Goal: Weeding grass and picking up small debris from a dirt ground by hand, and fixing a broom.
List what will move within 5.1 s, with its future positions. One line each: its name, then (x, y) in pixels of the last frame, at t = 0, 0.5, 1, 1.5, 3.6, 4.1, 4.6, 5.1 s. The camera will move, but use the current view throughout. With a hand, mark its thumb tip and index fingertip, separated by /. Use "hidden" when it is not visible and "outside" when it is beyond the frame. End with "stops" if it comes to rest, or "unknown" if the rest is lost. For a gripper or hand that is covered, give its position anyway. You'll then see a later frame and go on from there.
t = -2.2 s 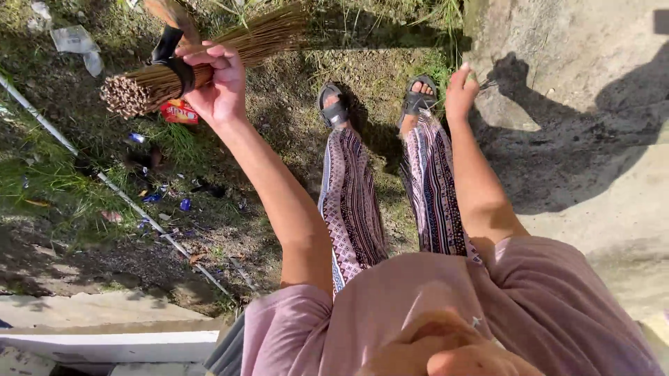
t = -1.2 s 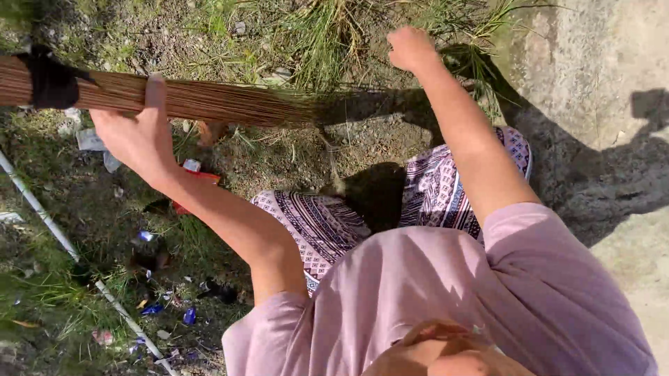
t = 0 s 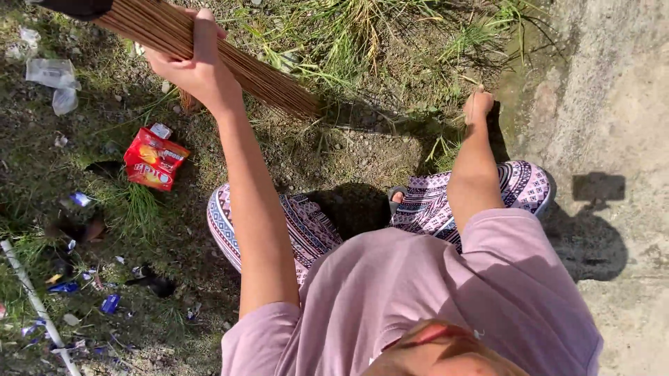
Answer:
stick broom with black binding: (193, 47) (133, 78) (165, 51) (197, 15) (242, 63) (193, 51) (156, 64) (166, 61)
grass clump with soil on its roots: (470, 44) (351, 55) hidden hidden hidden hidden hidden hidden
long-bladed weed clump: (512, 16) (512, 16) (529, 79) (408, 28) hidden hidden hidden hidden
handful of green grass: hidden hidden hidden hidden (364, 18) (354, 37) hidden hidden
thin grass stalks: hidden hidden hidden hidden hidden (482, 21) (482, 21) (453, 59)
left hand: (201, 18)/(188, 18) (161, 46)/(145, 45) (170, 20)/(156, 20) outside outside/(178, 18) (184, 17)/(172, 14) (145, 38)/(116, 32) (162, 37)/(140, 36)
right hand: (478, 82)/(472, 97) (380, 61)/(374, 71) (520, 82)/(525, 87) (440, 35)/(436, 46) outside/(373, 12) (375, 71)/(363, 73) (471, 45)/(480, 23) (451, 70)/(447, 84)

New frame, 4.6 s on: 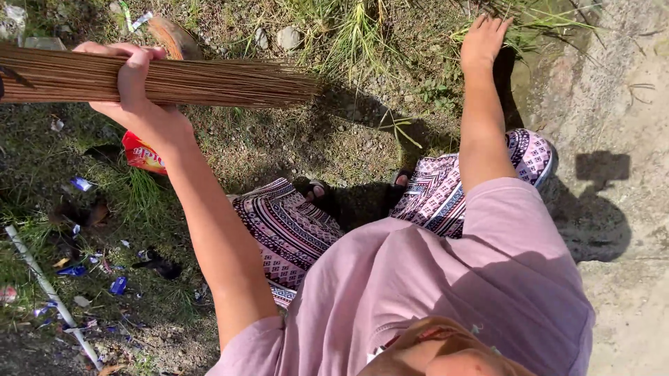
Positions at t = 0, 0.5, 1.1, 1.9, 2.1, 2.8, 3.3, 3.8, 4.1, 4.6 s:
stick broom with black binding: (152, 80) (162, 77) (164, 63) (172, 53) (176, 48) (190, 33) (202, 52) (208, 57) (176, 29) (168, 21)
thin grass stalks: (507, 26) (457, 61) (454, 68) (467, 38) (454, 33) (446, 42) hidden hidden hidden hidden
grass clump with soil on its roots: hidden hidden hidden hidden hidden hidden (482, 41) (383, 38) hidden hidden
grass clump with soil on its roots: hidden hidden hidden hidden hidden hidden hidden hidden (457, 46) (388, 29)
left hand: (139, 55)/(109, 50) (157, 52)/(133, 53) (166, 32)/(143, 27) (183, 24)/(152, 17) (178, 17)/(149, 6) outside (160, 13)/(128, 5) (166, 17)/(136, 8) (180, 1)/outside outside
right hand: (477, 35)/(486, 11) (455, 61)/(450, 75) (454, 63)/(448, 75) (469, 36)/(467, 56) (452, 35)/(446, 48) (416, 56)/(422, 68) (522, 41)/(520, 52) (398, 33)/(408, 50) (489, 30)/(488, 39) (427, 28)/(431, 42)

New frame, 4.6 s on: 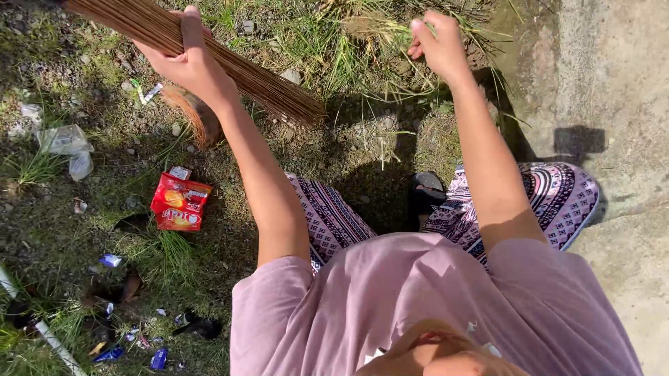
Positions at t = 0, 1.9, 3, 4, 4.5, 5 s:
stick broom with black binding: (199, 50) (248, 57) (238, 60) (269, 88) (276, 92) (232, 100)
left hand: (186, 17)/(128, 8) (225, 27)/(201, 26) (237, 33)/(213, 36) (260, 62)/(231, 59) (259, 65)/(236, 65) (231, 75)/(216, 79)
right hand: (417, 20)/(422, 32) outside (448, 7)/(445, 12) outside (395, 26)/(395, 20) (424, 88)/(419, 69)

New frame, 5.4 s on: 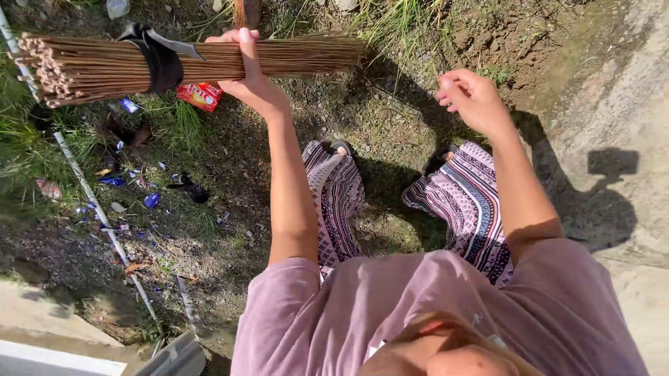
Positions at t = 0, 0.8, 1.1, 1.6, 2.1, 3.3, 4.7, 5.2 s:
stick broom with black binding: (193, 61) (426, 241) (357, 198) (48, 165) outside outside outside outside
left hand: (245, 37)/(238, 41) (392, 286)/(393, 247) (277, 270)/(274, 252) (201, 268)/(202, 256) (185, 253)/(188, 244) (228, 126)/(231, 122) (164, 101)/(180, 96) (143, 120)/(158, 116)
right hand: (441, 89)/(436, 85) (453, 331)/(441, 330) (333, 204)/(325, 213) (142, 252)/(164, 211) (3, 24)/(28, 38) outside (210, 49)/(239, 20) outside

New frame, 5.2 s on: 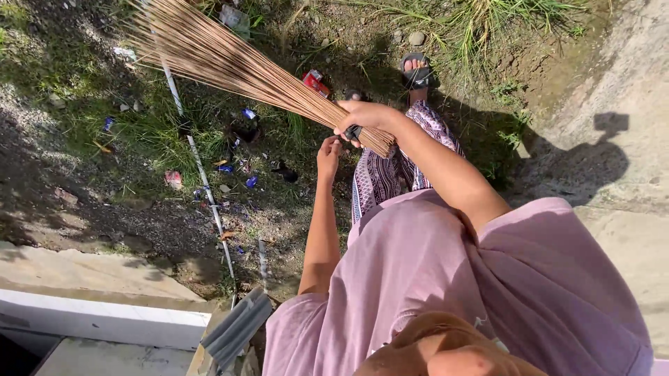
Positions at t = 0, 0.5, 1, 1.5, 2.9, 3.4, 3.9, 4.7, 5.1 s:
stick broom with black binding: (267, 78) (420, 73) (396, 49) (271, 37) (274, 141) (270, 163) (227, 153) (228, 215) (302, 246)
red snack wrapper: (316, 85) (316, 85) (316, 85) (316, 85) (293, 103) hidden hidden hidden hidden
left hand: (338, 140)/(339, 136) (351, 146)/(351, 142) (333, 148)/(333, 144) (335, 157)/(335, 154) (360, 174)/(378, 153) (309, 207)/(323, 183) (294, 207)/(297, 187) (256, 237)/(251, 224) (306, 239)/(310, 239)
right hand: (336, 131)/(327, 118) (407, 100)/(405, 108) (399, 81)/(398, 66) (302, 62)/(302, 50) (262, 128)/(268, 136) (289, 168)/(291, 162) (224, 159)/(230, 161) (250, 218)/(246, 210) (311, 230)/(314, 228)

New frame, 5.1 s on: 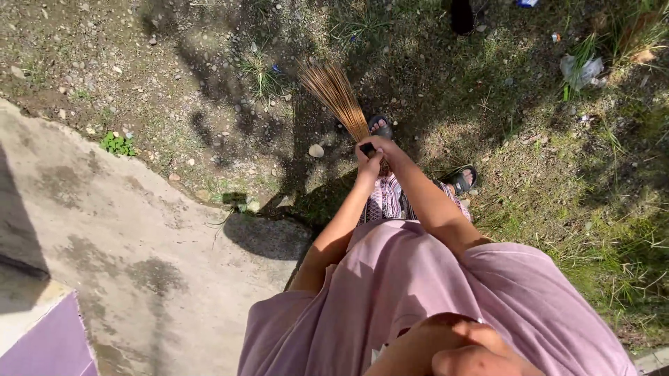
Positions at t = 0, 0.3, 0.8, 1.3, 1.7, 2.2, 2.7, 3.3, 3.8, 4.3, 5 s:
stick broom with black binding: (345, 107) (489, 51) outside outside outside (474, 38) outside outside outside outside outside
left hand: (385, 145)/(367, 135) (442, 116)/(436, 87) (466, 35)/(452, 16) (539, 43)/(517, 2) (591, 25)/outside (516, 109)/(496, 86) outside outside (600, 57)/(586, 37) outside outside
right hand: (373, 132)/(372, 135) (442, 84)/(453, 76) (443, 24)/(437, 28) (508, 22)/(504, 16) outside (476, 98)/(472, 97) outside outside (586, 29)/(575, 34) outside outside

